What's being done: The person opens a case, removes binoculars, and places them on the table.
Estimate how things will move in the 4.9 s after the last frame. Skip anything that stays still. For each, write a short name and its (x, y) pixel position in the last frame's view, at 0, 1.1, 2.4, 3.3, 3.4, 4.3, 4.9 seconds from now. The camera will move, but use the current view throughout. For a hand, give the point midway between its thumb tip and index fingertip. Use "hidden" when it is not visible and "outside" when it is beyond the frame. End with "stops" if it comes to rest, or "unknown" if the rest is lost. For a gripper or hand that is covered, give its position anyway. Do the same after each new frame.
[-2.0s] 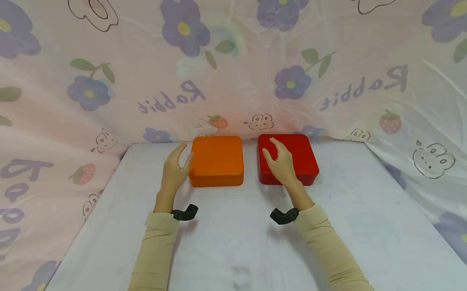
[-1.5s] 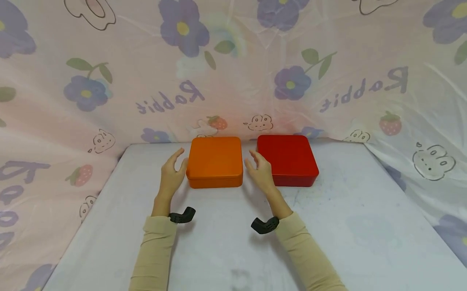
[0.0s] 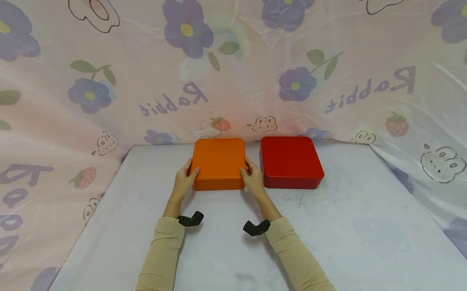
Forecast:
orange square lid: (219, 158) (218, 157) (216, 157) (205, 170) (204, 172) (185, 189) (171, 200)
left hand: (195, 163) (196, 161) (189, 162) (176, 170) (174, 171) (155, 185) (143, 194)
right hand: (245, 163) (245, 163) (245, 160) (237, 171) (236, 173) (216, 192) (202, 202)

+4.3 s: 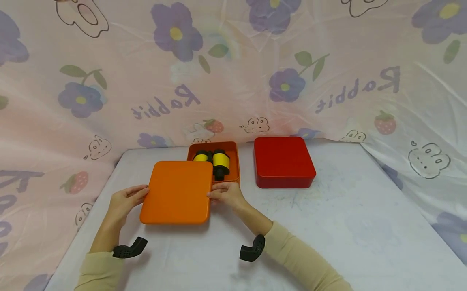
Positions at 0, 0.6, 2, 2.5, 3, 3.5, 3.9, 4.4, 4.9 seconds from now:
orange square lid: (178, 191) (165, 202) (145, 220) (143, 222) stops
left hand: (148, 188) (136, 197) (118, 214) (115, 217) (114, 219) (114, 219) (116, 214) (127, 204) (142, 196)
right hand: (209, 193) (195, 204) (172, 221) (172, 224) (171, 224) (171, 225) (172, 225) (173, 227) (179, 218)

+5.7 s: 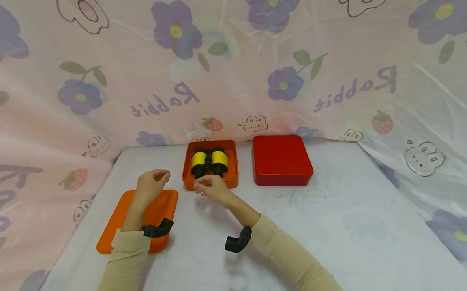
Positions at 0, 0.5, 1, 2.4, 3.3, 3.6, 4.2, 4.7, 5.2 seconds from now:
left hand: (170, 174) (181, 165) (190, 162) (195, 154) (197, 158) (199, 160) (200, 157) (198, 153) (196, 150)
right hand: (195, 186) (207, 170) (218, 161) (226, 156) (227, 157) (228, 157) (224, 156) (224, 155) (229, 151)

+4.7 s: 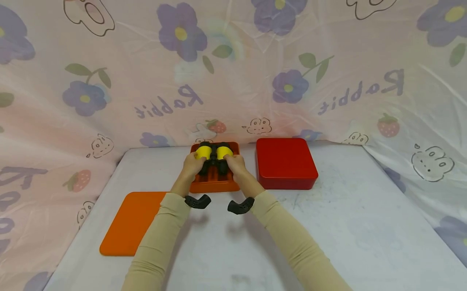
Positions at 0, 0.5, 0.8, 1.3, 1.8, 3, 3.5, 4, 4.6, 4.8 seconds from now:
yellow and black binoculars: (214, 157) (215, 155) (214, 156) (213, 159) (214, 162) (214, 170) (215, 175) (215, 182) (215, 191) (215, 195)
left hand: (201, 155) (200, 152) (197, 153) (197, 157) (197, 158) (196, 166) (196, 173) (196, 179) (196, 189) (196, 193)
right hand: (228, 157) (232, 153) (232, 155) (230, 158) (232, 159) (234, 168) (234, 172) (235, 179) (235, 189) (235, 194)

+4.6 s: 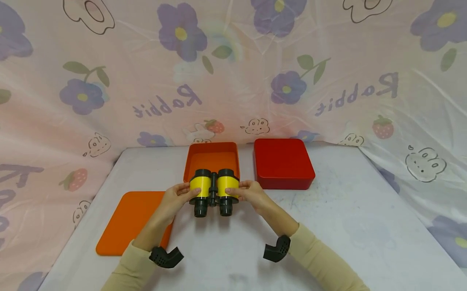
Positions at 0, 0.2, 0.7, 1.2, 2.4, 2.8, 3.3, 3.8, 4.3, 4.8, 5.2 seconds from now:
yellow and black binoculars: (214, 191) (214, 195) (213, 204) (214, 210) (211, 219) stops
left hand: (195, 188) (195, 192) (195, 200) (196, 206) (193, 216) (194, 216) (194, 217) (192, 216) (188, 205) (194, 195) (210, 185)
right hand: (234, 189) (234, 194) (234, 202) (235, 210) (233, 218) (232, 219) (233, 218) (233, 218) (240, 213) (244, 204) (252, 194)

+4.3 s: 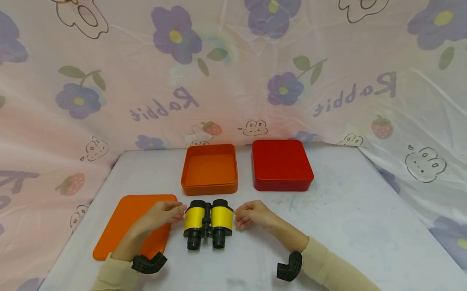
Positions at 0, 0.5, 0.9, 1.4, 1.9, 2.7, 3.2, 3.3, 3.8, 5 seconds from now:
left hand: (185, 208) (191, 198) (207, 188) (222, 180) (236, 171) (257, 166) (260, 166) (261, 165) (258, 164) (260, 170)
right hand: (237, 216) (241, 207) (250, 196) (255, 190) (261, 184) (274, 171) (291, 164) (294, 163) (315, 160) (317, 166)

